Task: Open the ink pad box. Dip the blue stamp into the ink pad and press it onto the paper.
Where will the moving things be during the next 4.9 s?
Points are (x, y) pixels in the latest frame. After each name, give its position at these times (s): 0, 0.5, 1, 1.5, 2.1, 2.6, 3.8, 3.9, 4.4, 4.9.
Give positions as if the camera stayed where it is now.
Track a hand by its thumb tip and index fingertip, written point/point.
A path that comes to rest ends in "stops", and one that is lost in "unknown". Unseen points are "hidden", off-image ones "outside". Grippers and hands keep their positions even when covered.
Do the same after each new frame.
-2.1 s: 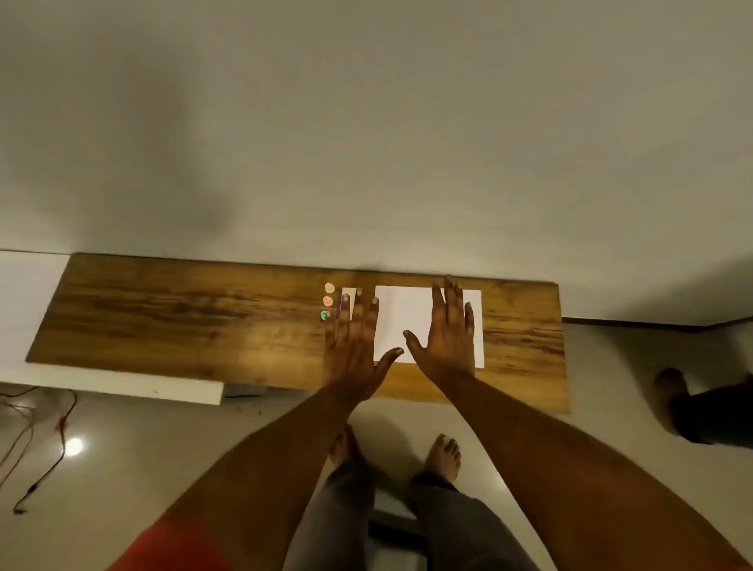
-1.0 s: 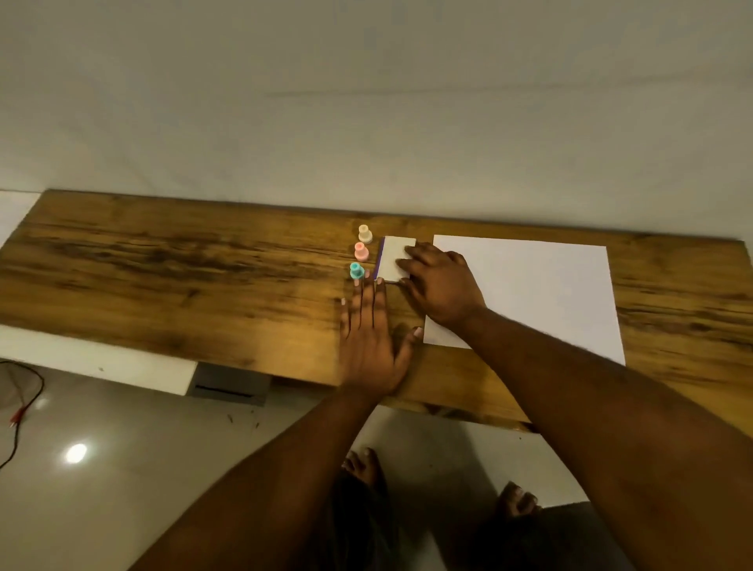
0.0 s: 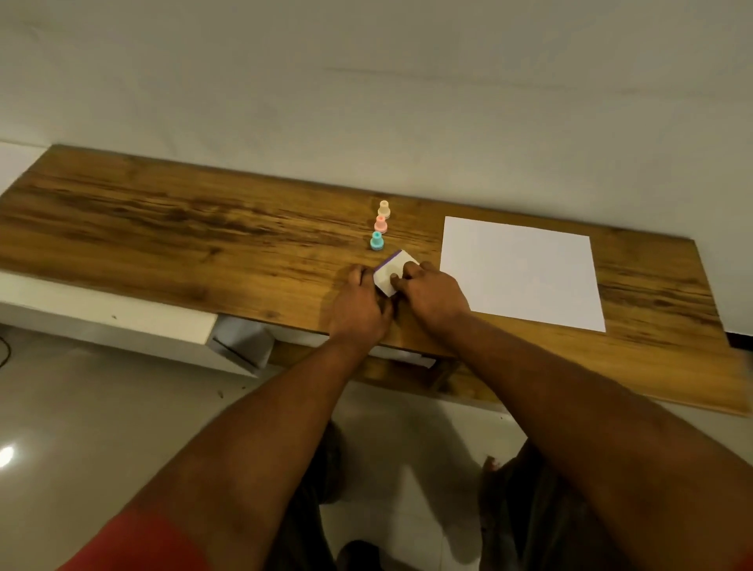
purple ink pad box with white lid: (394, 272) (388, 293) (391, 289) (390, 283) stops
blue stamp: (376, 240) (376, 240) (376, 240) (376, 240) (376, 240) (376, 241) (382, 258) (390, 260) (406, 263) (396, 282)
round blue stamp cap: hidden hidden hidden hidden hidden hidden (372, 263) (371, 265) (352, 267) (354, 271)
left hand: (388, 297)/(370, 271) (386, 307)/(373, 272) (382, 313)/(365, 269) (387, 315)/(357, 251) (388, 313)/(355, 249) (390, 291)/(348, 233) (377, 270)/(372, 254) (375, 271)/(369, 257) (354, 273)/(347, 258) (373, 279)/(365, 246)
right hand: (404, 301)/(394, 275) (399, 302)/(390, 274) (395, 271)/(390, 271) (389, 257)/(390, 255) (395, 257)/(393, 247) (375, 244)/(376, 221) (378, 259)/(378, 253) (387, 262)/(387, 253) (399, 264)/(401, 252) (393, 288)/(393, 276)

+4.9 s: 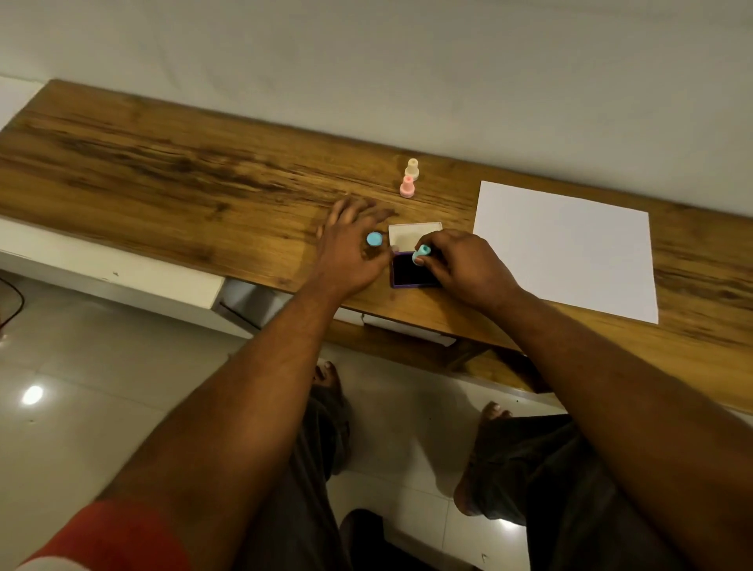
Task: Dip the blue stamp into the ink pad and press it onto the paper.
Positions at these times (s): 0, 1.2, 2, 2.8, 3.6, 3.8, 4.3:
blue stamp: (421, 253) (421, 262) (510, 198) (494, 181) (492, 184) (492, 183) (586, 157)
left hand: (397, 249)/(389, 210) (420, 286)/(413, 246) (477, 279)/(459, 217) (514, 254)/(494, 219) (518, 256)/(494, 219) (523, 255)/(493, 218) (524, 250)/(494, 219)
right hand: (419, 260)/(420, 246) (422, 264)/(422, 247) (507, 197)/(512, 193) (494, 179)/(498, 173) (489, 181)/(497, 174) (490, 181)/(498, 176) (588, 158)/(576, 160)

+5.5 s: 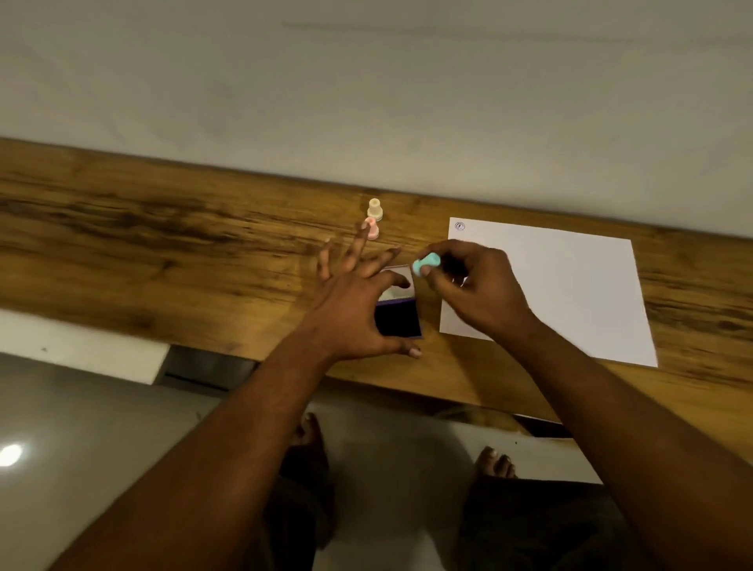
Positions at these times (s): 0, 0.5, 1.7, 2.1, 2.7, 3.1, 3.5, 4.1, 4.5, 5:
blue stamp: (427, 263) (385, 314) (486, 220) (481, 220) (482, 219) (567, 200) (512, 200) (344, 273) (328, 285) (326, 285)
left hand: (422, 347)/(409, 275) (395, 344)/(387, 295) (499, 290)/(471, 251) (498, 290)/(471, 251) (503, 289)/(473, 252) (504, 288)/(472, 251) (496, 278)/(471, 239) (351, 306)/(335, 275) (340, 295)/(326, 275) (335, 294)/(322, 277)
right hand: (424, 265)/(420, 256) (380, 316)/(379, 296) (483, 221)/(487, 216) (479, 222)/(482, 216) (480, 220)/(482, 217) (567, 200)/(560, 205) (511, 199)/(507, 201) (344, 273)/(345, 257) (334, 286)/(328, 271) (331, 287)/(329, 277)

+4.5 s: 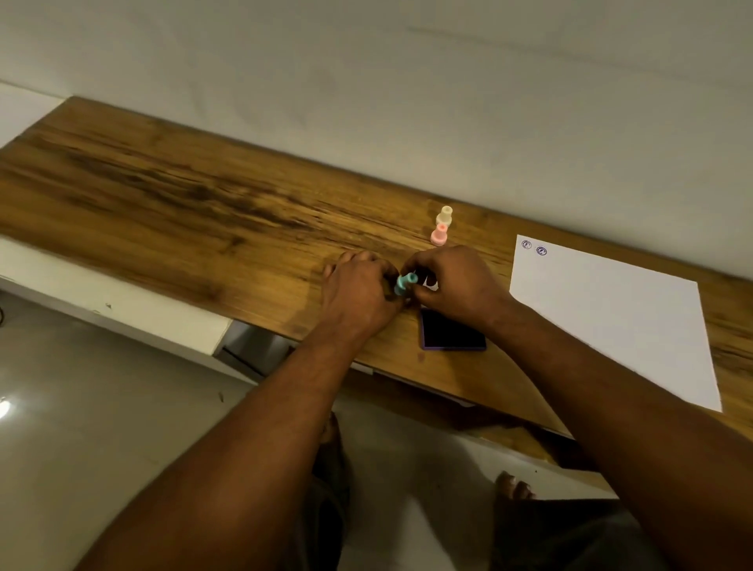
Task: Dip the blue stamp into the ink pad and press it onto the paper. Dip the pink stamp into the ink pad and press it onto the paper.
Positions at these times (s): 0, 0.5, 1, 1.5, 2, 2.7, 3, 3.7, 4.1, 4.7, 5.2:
blue stamp: (406, 281) (401, 281) (386, 272) stops
pink stamp: (439, 235) (439, 235) (439, 235) (443, 243) (452, 253) (433, 305) (443, 293) (451, 312) (452, 297) (447, 313) (476, 285)
round pink stamp cap: hidden hidden hidden hidden hidden (427, 314) (417, 318) (409, 309) hidden hidden hidden
left hand: (409, 294)/(395, 273) (404, 293)/(391, 274) (392, 281)/(377, 258) (408, 265)/(391, 234) (458, 270)/(436, 257) (438, 325)/(425, 308) (425, 325)/(415, 310) (422, 317)/(411, 284) (465, 358)/(438, 301) (453, 343)/(430, 308) (469, 346)/(435, 298)
right hand: (408, 284)/(402, 268) (402, 285)/(398, 275) (436, 234)/(444, 200) (443, 237)/(448, 229) (455, 252)/(452, 250) (436, 307)/(430, 300) (447, 297)/(440, 283) (452, 319)/(453, 300) (452, 297)/(465, 293) (440, 315)/(450, 299) (473, 288)/(479, 281)

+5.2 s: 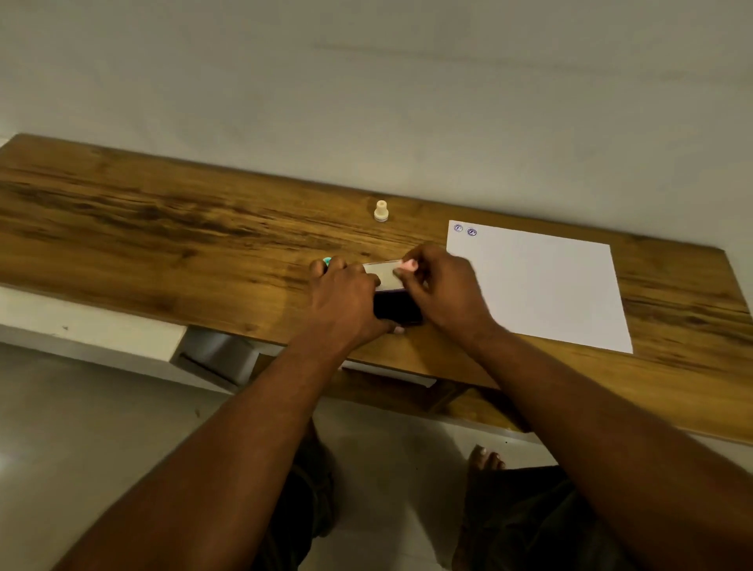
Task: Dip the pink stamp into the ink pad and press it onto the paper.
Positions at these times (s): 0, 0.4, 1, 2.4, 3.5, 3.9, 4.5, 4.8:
pink stamp: (408, 267) (508, 238) (502, 193) (545, 230) (351, 287) (347, 289) (327, 284) (327, 284)
left hand: (406, 322)/(375, 285) (486, 291)/(459, 246) (493, 286)/(468, 246) (492, 287)/(466, 245) (357, 305)/(348, 284) (353, 301)/(347, 288) (345, 297)/(336, 284) (336, 292)/(326, 278)
right hand: (399, 268)/(406, 262) (502, 237)/(506, 240) (500, 195)/(497, 200) (541, 231)/(532, 238) (356, 290)/(352, 279) (350, 289)/(340, 276) (352, 279)/(350, 262) (381, 234)/(385, 228)

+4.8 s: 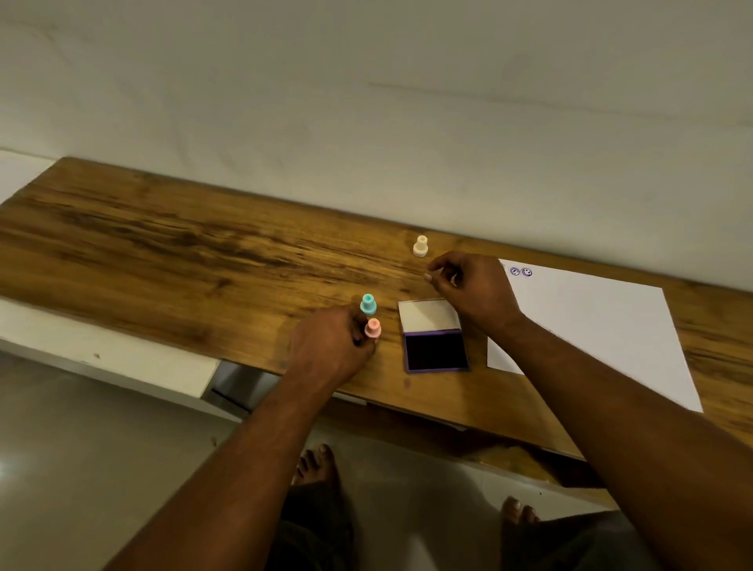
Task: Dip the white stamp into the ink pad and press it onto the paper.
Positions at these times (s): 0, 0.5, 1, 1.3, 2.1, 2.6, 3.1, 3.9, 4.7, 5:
white stamp: (420, 246) (419, 248) (408, 261) (431, 305) (424, 322) (434, 312) (439, 315) (439, 315) hidden hidden
round white stamp cap: hidden hidden hidden hidden (417, 332) (386, 357) (376, 349) hidden hidden hidden
left hand: (376, 331)/(366, 316) (374, 331)/(359, 311) (394, 312)/(371, 277) (427, 326)/(422, 298) (429, 346)/(423, 328) (396, 370)/(390, 350) (386, 353)/(380, 329) (435, 369)/(407, 303) (438, 369)/(415, 324) (440, 371)/(418, 328)
right hand: (426, 273)/(429, 267) (422, 261)/(417, 235) (401, 265)/(413, 256) (422, 312)/(432, 305) (419, 324)/(439, 331) (430, 307)/(451, 317) (431, 315)/(448, 313) (440, 309)/(450, 305) (433, 355)/(448, 338) (438, 354)/(449, 341)

